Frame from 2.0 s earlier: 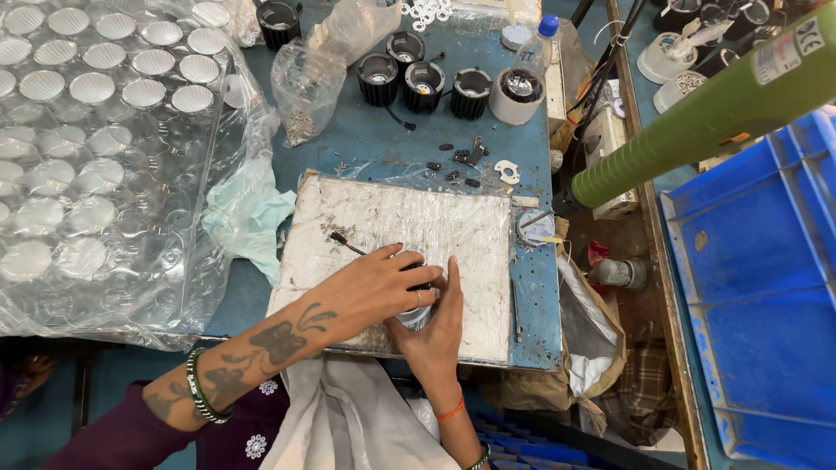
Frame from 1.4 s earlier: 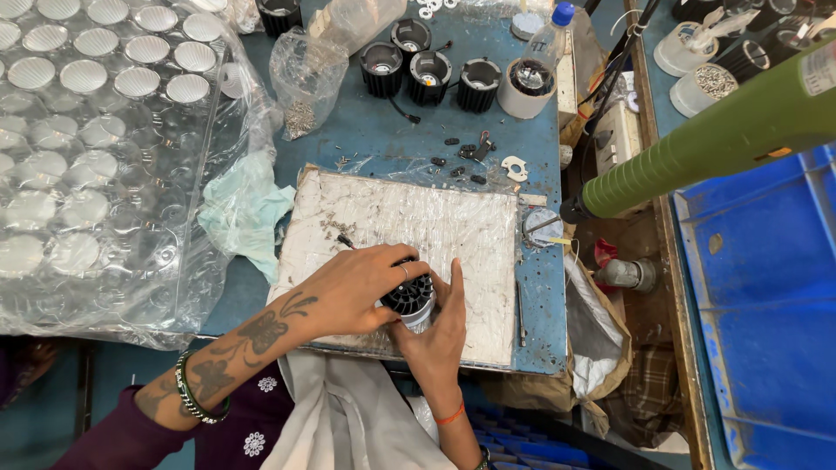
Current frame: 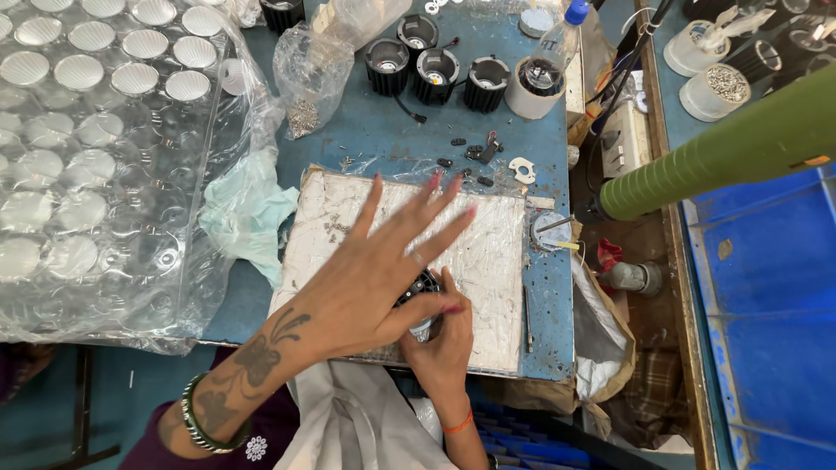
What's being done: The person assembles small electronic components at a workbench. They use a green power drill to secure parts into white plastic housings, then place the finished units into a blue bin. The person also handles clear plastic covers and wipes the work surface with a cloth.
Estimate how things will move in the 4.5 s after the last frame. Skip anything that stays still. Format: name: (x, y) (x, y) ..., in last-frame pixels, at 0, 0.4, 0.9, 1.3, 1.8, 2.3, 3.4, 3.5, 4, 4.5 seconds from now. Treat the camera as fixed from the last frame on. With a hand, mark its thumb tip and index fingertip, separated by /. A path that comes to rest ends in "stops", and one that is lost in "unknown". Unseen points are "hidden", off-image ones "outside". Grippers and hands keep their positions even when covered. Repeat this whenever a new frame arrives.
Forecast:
black finned heat sink with wire: (418, 292) (417, 292) (416, 292) (417, 288) (417, 283) (408, 277) stops
white plastic lamp housing: (423, 326) (426, 330) (425, 326) (427, 322) (425, 316) (397, 295) stops
green electric screwdriver: (731, 150) (731, 150) (731, 150) (731, 150) (731, 150) (731, 150) (748, 164) (755, 161) (778, 166) (732, 245)
left hand: (445, 311)/(461, 211) (498, 277)/(509, 217) (414, 328)/(439, 274) (415, 322)/(438, 271) (410, 314)/(442, 266) (342, 201)/(350, 187) (445, 157)/(445, 154) (449, 157)/(446, 156) (411, 116)/(410, 113) (390, 354)/(361, 328)
right hand: (401, 318)/(432, 281) (400, 318)/(432, 286) (408, 323)/(442, 274) (412, 322)/(441, 265) (403, 313)/(443, 269) (562, 266)/(598, 247) (680, 193)/(678, 134) (678, 191)/(676, 132) (786, 220)/(718, 129) outside/(661, 244)

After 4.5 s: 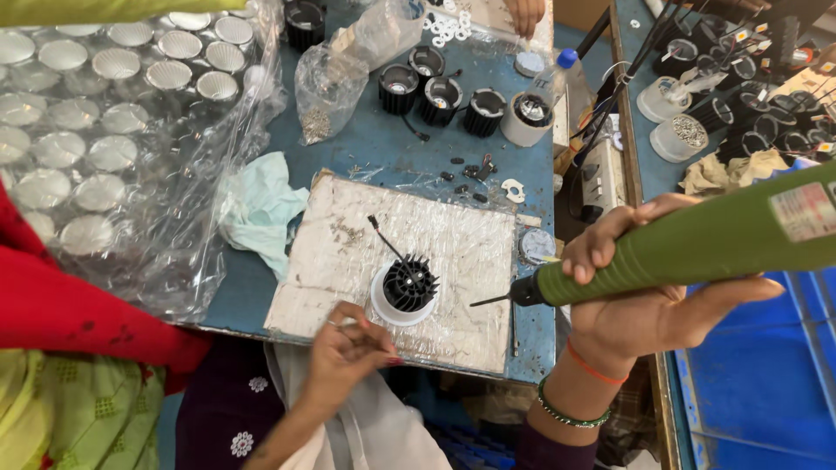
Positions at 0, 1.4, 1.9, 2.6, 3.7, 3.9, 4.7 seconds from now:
white plastic lamp housing: (396, 303) (396, 303) (396, 303) (401, 298) (407, 300) (407, 300) (411, 293)
green electric screwdriver: (692, 244) (646, 290) (644, 284) (644, 258) (579, 216) (575, 215) (548, 235)
left hand: (392, 353)/(367, 326) (422, 346)/(394, 340) (428, 342)/(408, 335) (430, 305)/(403, 278) (429, 297)/(398, 257) (435, 306)/(403, 257) (433, 303)/(432, 261)
right hand: (785, 303)/(641, 243) (722, 353)/(576, 303) (722, 350)/(572, 294) (723, 319)/(582, 257) (622, 252)/(529, 219) (614, 253)/(524, 218) (549, 263)/(486, 220)

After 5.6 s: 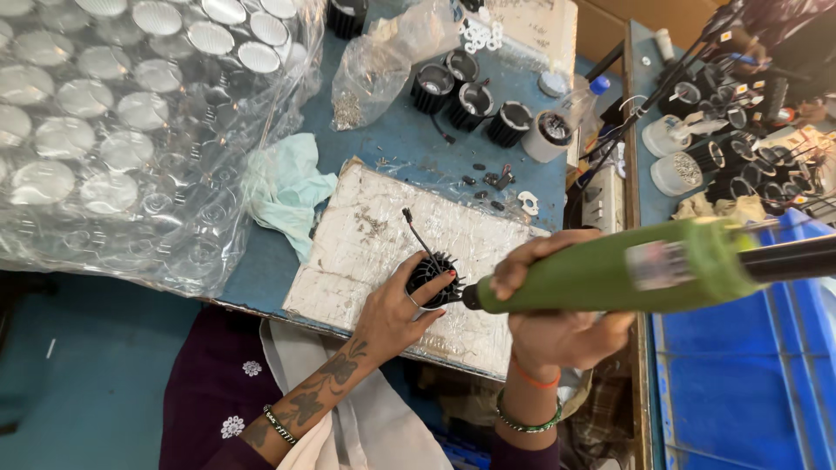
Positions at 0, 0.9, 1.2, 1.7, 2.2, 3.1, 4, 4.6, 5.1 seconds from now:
black finned heat sink with wire: (432, 279) (435, 279) (437, 278) (429, 271) (434, 270) (445, 263) stops
white plastic lamp housing: (423, 300) (421, 297) (427, 301) (420, 293) (418, 289) (422, 276) stops
green electric screwdriver: (614, 272) (707, 300) (703, 302) (703, 293) (685, 298) (677, 315) (701, 327) (676, 370) (651, 336)
left hand: (444, 312)/(451, 272) (437, 319)/(419, 224) (442, 322)/(433, 232) (434, 316)/(435, 244) (440, 309)/(446, 255) (362, 246)/(363, 234) (366, 214)/(362, 213) (417, 336)/(412, 318) (422, 342)/(420, 319)
right hand: (644, 312)/(549, 257) (753, 361)/(649, 292) (745, 358)/(648, 283) (735, 347)/(660, 267) (719, 355)/(651, 272) (725, 357)/(658, 286) (738, 372)/(671, 290) (775, 421)/(649, 343) (744, 401)/(607, 319)

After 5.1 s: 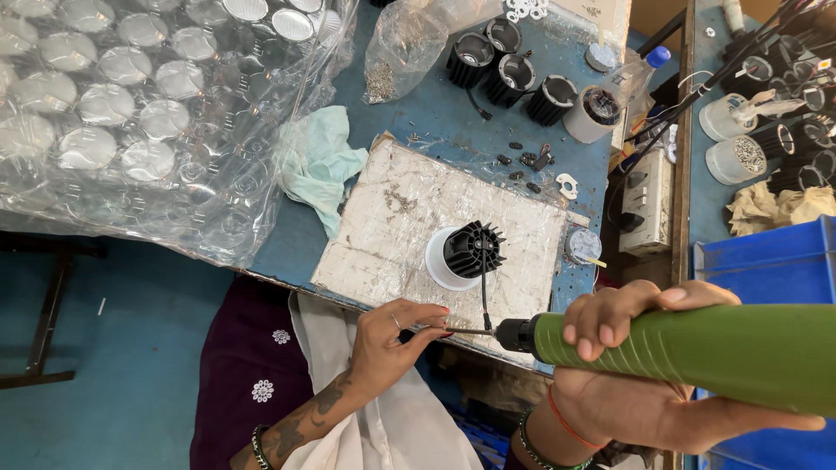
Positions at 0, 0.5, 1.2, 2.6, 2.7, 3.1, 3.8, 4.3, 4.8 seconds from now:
white plastic lamp housing: (448, 262) (448, 262) (447, 256) (446, 247) (445, 248) (445, 247) stops
green electric screwdriver: (705, 350) (707, 348) (692, 289) (616, 321) (614, 319) (610, 309) (613, 304) (616, 304) (618, 309)
left hand: (443, 332)/(443, 308) (450, 333)/(449, 306) (471, 280)/(456, 228) (471, 275)/(455, 223) (471, 275)/(455, 226) (466, 275)/(456, 226) (463, 300)/(469, 280) (469, 302)/(469, 274) (473, 321)/(470, 277)
right hand: (813, 432)/(655, 328) (820, 437)/(663, 323) (722, 350)/(632, 258) (627, 341)/(619, 296) (616, 345)/(620, 295) (596, 360)/(627, 277) (593, 355)/(619, 274) (598, 356)/(623, 275) (622, 339)/(619, 289)

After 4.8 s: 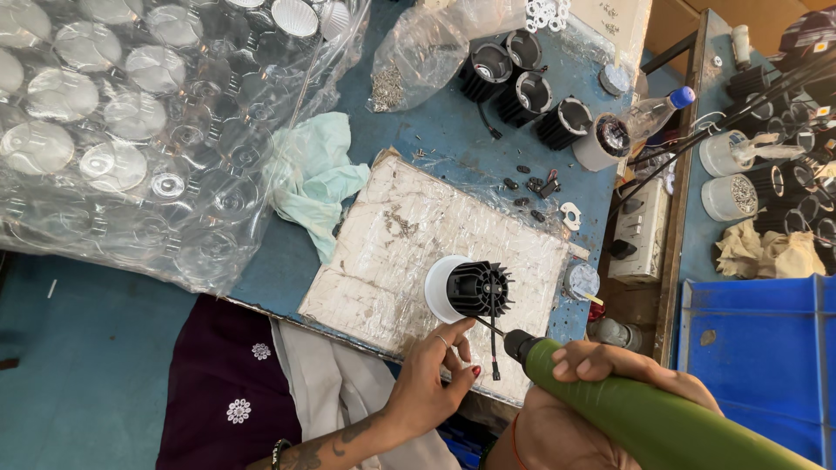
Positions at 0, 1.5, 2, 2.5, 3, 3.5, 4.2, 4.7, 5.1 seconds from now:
black finned heat sink with wire: (478, 290) (478, 290) (478, 290) (481, 293) (483, 295) (480, 294) (480, 308) (428, 263) (427, 280)
white plastic lamp housing: (443, 289) (443, 289) (443, 289) (449, 305) (452, 309) (459, 311) (459, 328) (467, 302) (461, 335)
green electric screwdriver: (653, 418) (641, 401) (641, 402) (664, 409) (687, 404) (725, 368) outside hidden hidden
left hand: (472, 372)/(473, 323) (481, 386)/(474, 319) (470, 385)/(472, 323) (466, 328)/(490, 259) (465, 328)/(496, 272) (465, 333)/(496, 272) (474, 351)/(496, 285) (432, 285)/(453, 250) (420, 298)/(447, 271)
right hand: (663, 465)/(651, 387) (659, 450)/(655, 379) (656, 447)/(655, 375) outside/(635, 354) (685, 451)/(611, 313) (717, 405)/(618, 295) outside/(741, 432) (468, 414)/(594, 385) (435, 381)/(537, 330)

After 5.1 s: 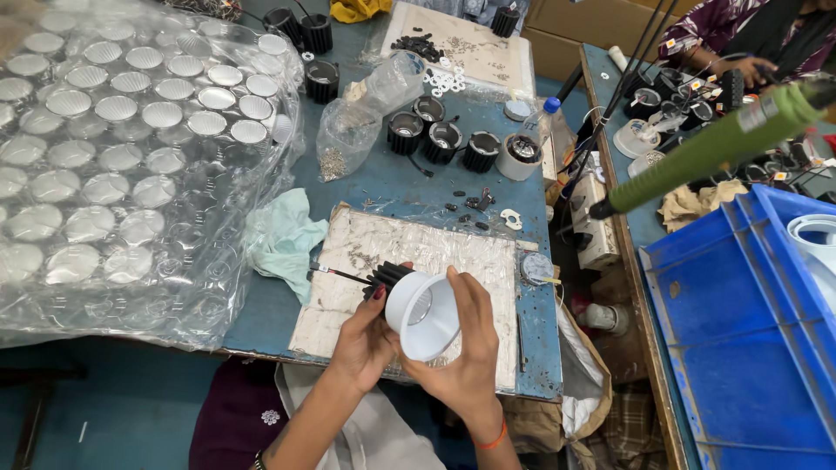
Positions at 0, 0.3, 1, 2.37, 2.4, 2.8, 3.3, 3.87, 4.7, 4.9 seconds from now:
black finned heat sink with wire: (388, 283) (392, 294) (372, 294) (424, 362) (424, 362) (384, 349) (405, 374) (446, 401) outside outside
white plastic lamp housing: (423, 315) (433, 319) (412, 316) (457, 348) (457, 349) (426, 359) (440, 414) (480, 450) outside outside
left hand: (380, 292)/(403, 273) (395, 302)/(403, 270) (365, 302)/(390, 300) (411, 351)/(422, 334) (411, 352)/(422, 335) (377, 315)/(402, 322) (416, 338)/(435, 363) (468, 373)/(490, 390) (444, 330)/(446, 323) (442, 331)/(443, 325)
right hand: (401, 344)/(454, 271) (411, 348)/(466, 278) (370, 367)/(393, 313) (475, 338)/(456, 294) (475, 338)/(456, 294) (417, 407)/(458, 306) outside/(462, 390) outside/(533, 419) outside outside

